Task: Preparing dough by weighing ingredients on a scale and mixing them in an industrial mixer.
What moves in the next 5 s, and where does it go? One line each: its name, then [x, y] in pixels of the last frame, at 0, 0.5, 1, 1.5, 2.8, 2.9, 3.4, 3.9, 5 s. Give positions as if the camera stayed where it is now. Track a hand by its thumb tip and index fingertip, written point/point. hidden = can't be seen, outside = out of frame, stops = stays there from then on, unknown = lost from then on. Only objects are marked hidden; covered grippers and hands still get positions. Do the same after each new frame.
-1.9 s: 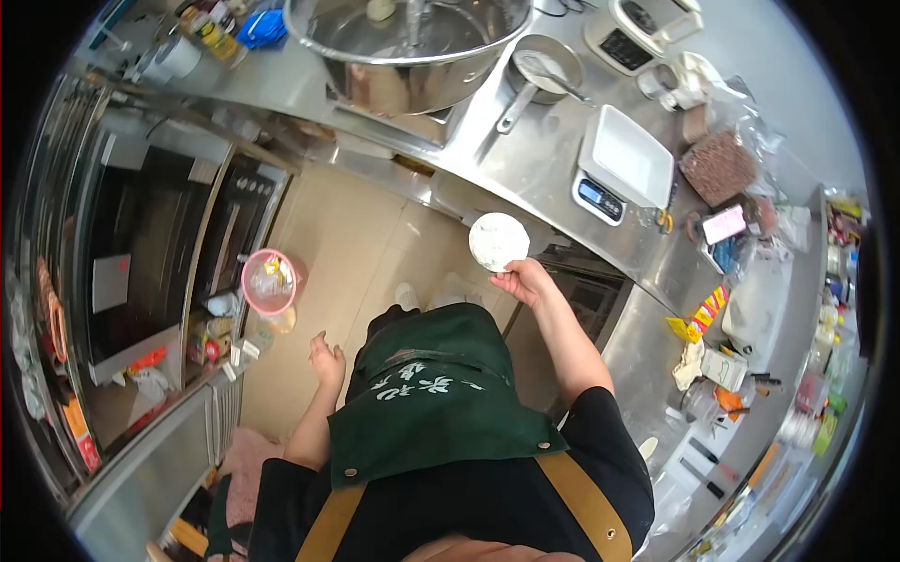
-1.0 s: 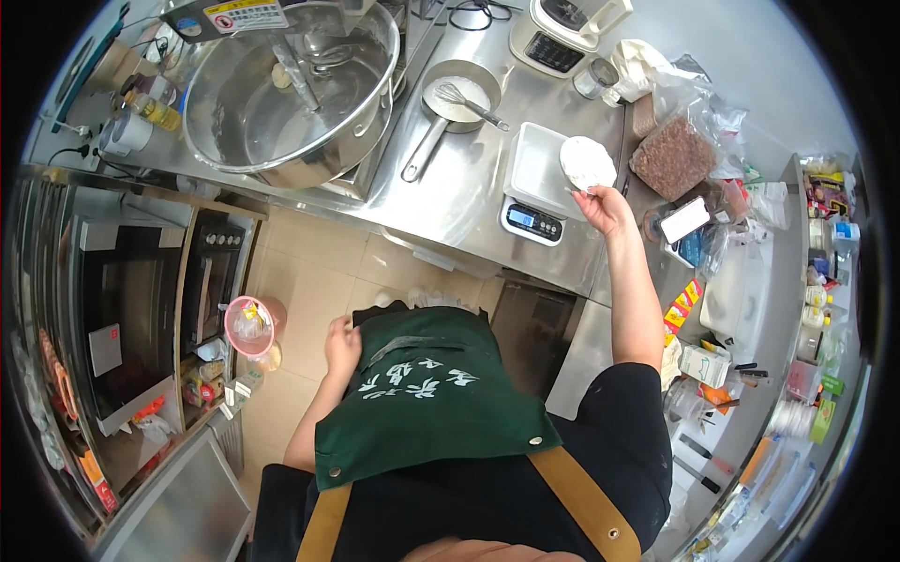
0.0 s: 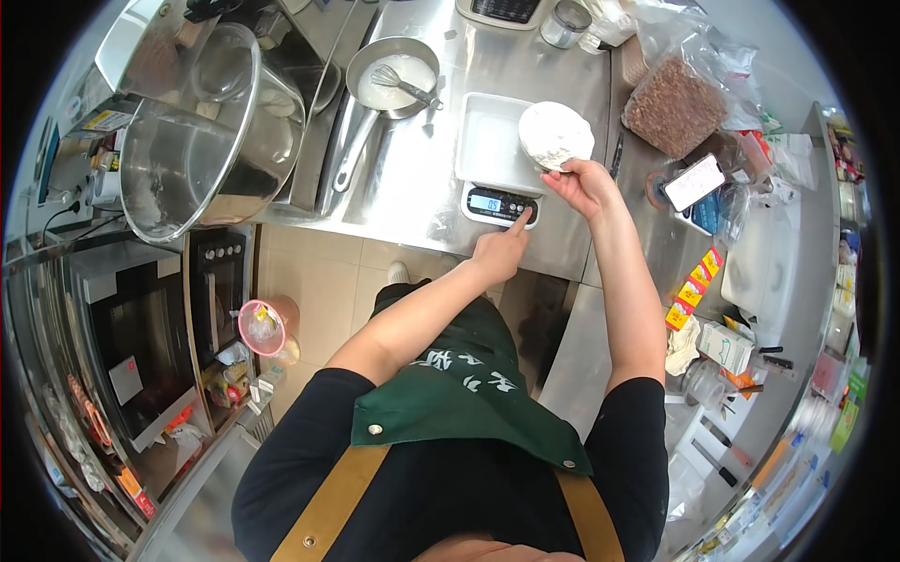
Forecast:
small steel bowl: [555, 136] [557, 138] [549, 138] [545, 141] [575, 125] [572, 129] [600, 127] [424, 265] hidden
left hand: [509, 258]/[516, 244] [437, 278]/[439, 269] [353, 321]/[353, 316] [344, 325]/[344, 321] [329, 334]/[330, 330] [327, 337]/[328, 334] [335, 358]/[335, 356] [358, 364]/[358, 361] [363, 339]/[351, 334]
right hand: [562, 166]/[552, 156] [563, 168]/[554, 158] [560, 163]/[553, 155] [564, 152]/[568, 150] [594, 138]/[600, 109] [592, 145]/[602, 112] [594, 157]/[594, 147] [426, 287]/[427, 274] [447, 181]/[453, 177]

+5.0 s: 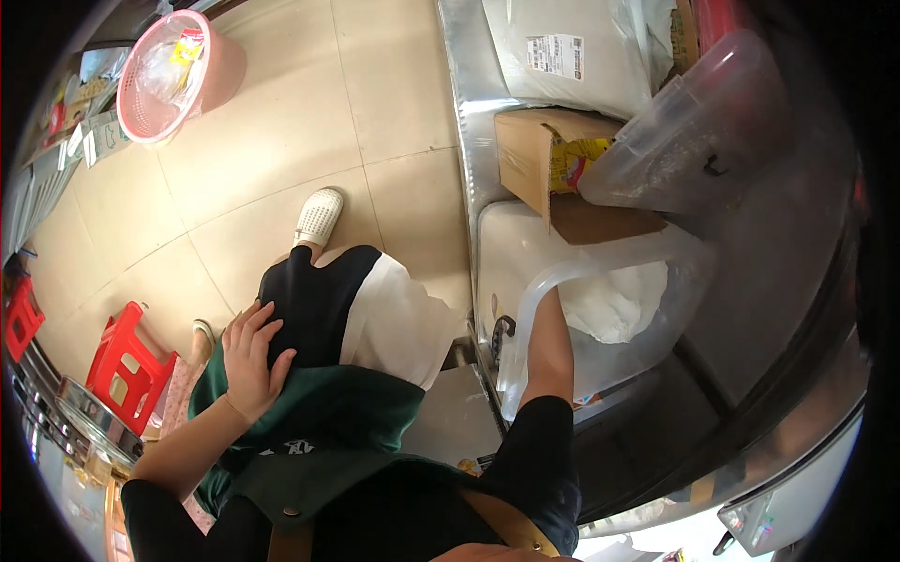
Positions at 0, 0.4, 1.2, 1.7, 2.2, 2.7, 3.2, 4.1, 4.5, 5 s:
small steel bowl: hidden hidden [540, 350] [506, 441] [651, 527] [672, 482] [682, 487] [676, 507] [670, 512] [677, 529]
left hand: [291, 353]/[277, 324] [290, 348]/[281, 321] [256, 334]/[244, 312] [187, 348]/[175, 324] [185, 334]/[175, 307] [170, 331]/[165, 318] [175, 341]/[169, 322] [166, 310]/[162, 294] [159, 312]/[157, 303] [160, 294]/[158, 282]
right hand: [548, 252]/[552, 254] [527, 243]/[525, 239] [529, 371]/[524, 366] [495, 465]/[486, 443] [624, 539]/[628, 531] [662, 500]/[661, 490] [673, 503]/[678, 500] [671, 518]/[673, 516] [652, 524]/[654, 517] [654, 537]/[657, 534]

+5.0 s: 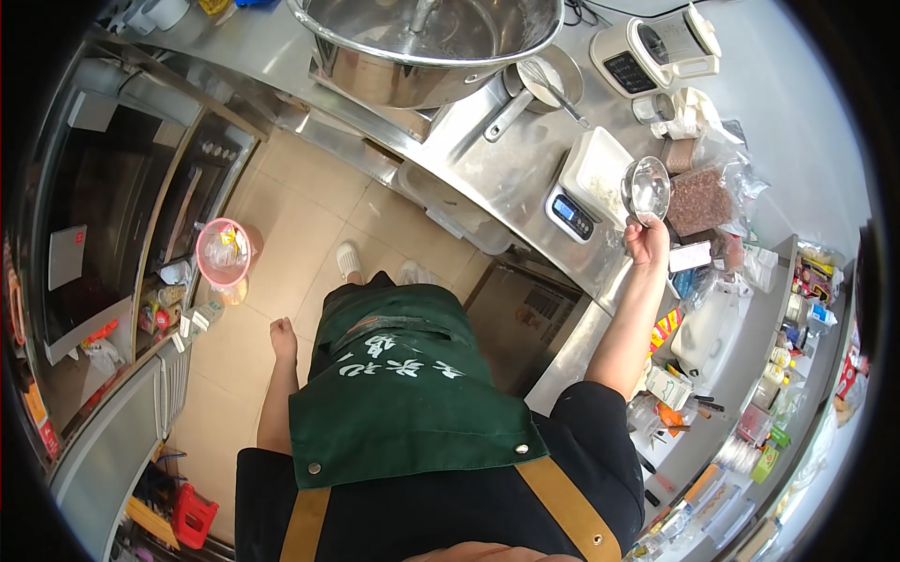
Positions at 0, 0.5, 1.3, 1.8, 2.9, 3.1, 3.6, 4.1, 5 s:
small steel bowl: [647, 190] [574, 230] hidden hidden hidden hidden hidden hidden hidden
clear plastic bag with a little brown powder: hidden hidden hidden hidden hidden hidden [769, 202] [769, 202] [764, 176]
left hand: [284, 317]/[281, 319] [293, 322]/[290, 324] [284, 339]/[282, 341] [338, 285]/[334, 286] [539, 205]/[534, 222] [533, 203]/[527, 205] [563, 203]/[555, 199] [627, 184]/[623, 178] [722, 141]/[717, 135]
right hand: [640, 213]/[638, 209] [577, 250]/[570, 245] [459, 221]/[458, 225] [488, 239]/[489, 235] [552, 270]/[563, 269] [572, 264]/[578, 262] [679, 217]/[694, 215] [711, 195]/[714, 192] [706, 237]/[707, 238]

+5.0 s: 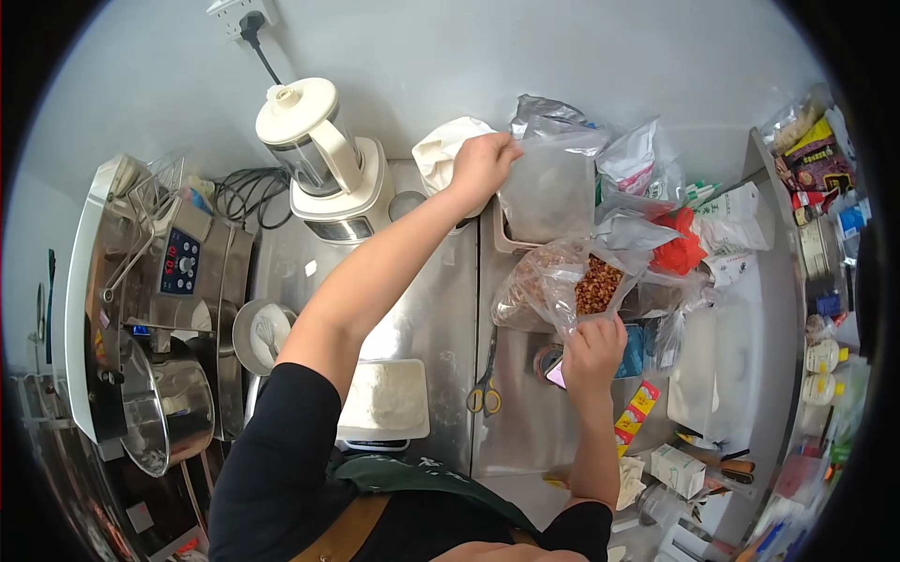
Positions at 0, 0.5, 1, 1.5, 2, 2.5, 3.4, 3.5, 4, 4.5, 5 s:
clear plastic bag with a little brown powder: [550, 187] hidden [196, 480] [262, 529] [245, 512] [248, 510] [262, 515] [260, 517] [248, 517] [252, 514] [257, 516]
clear bag of red-brown beans: [551, 288] [537, 275] [533, 297] stops
left hand: [516, 156]/[506, 154] [394, 77]/[401, 69] [129, 464]/[131, 460] [221, 520]/[223, 520] [216, 519]/[215, 516] [221, 517]/[219, 515] [229, 517]/[227, 516] [229, 517]/[227, 517] [222, 523]/[220, 523] [225, 523]/[221, 521] [230, 523]/[226, 522]
right hand: [571, 336]/[573, 337] [567, 266]/[567, 265] [516, 370]/[539, 350] [421, 430]/[419, 415] [415, 448]/[416, 434] [418, 438]/[419, 416] [404, 455]/[406, 438] [403, 454]/[404, 441] [418, 431]/[416, 423] [417, 442]/[418, 415] [426, 444]/[419, 414]

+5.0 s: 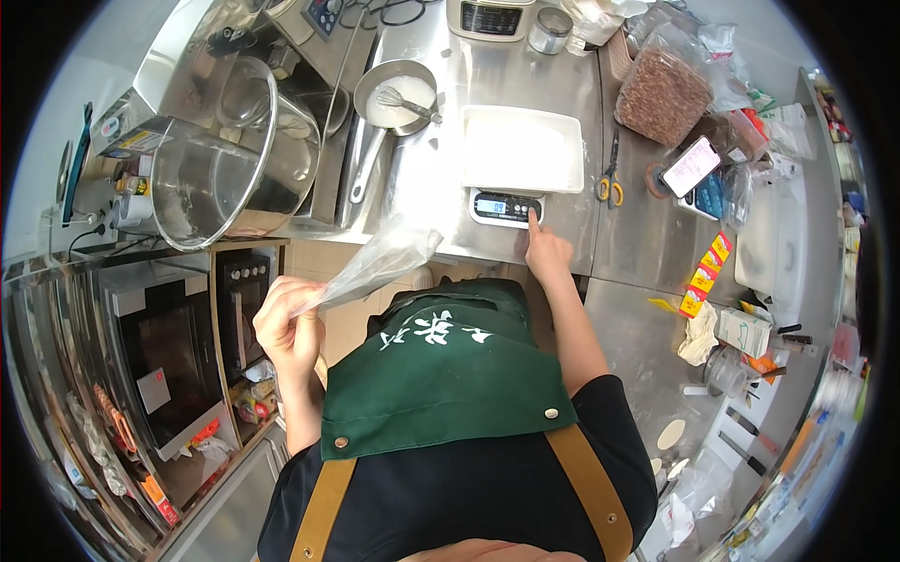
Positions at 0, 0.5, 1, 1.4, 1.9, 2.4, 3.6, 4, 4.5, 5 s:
clear plastic bag with a little brown powder: [385, 260] [396, 258] [582, 178] [606, 153] [620, 163] [623, 165] [618, 161] [617, 155] stops
left hand: [322, 294]/[318, 289] [332, 288]/[330, 284] [474, 159]/[478, 156] [530, 97]/[531, 95] [520, 111]/[521, 108] [515, 125]/[514, 122] [516, 132]/[510, 129] [514, 132]/[508, 129] [514, 134]/[509, 130] [514, 135]/[515, 132]
right hand: [538, 245]/[534, 212] [528, 253]/[529, 228] [518, 263]/[518, 229] [593, 237]/[600, 224] [639, 239]/[644, 236] [652, 234]/[659, 234] [667, 219]/[676, 214] [668, 213]/[677, 208] stops

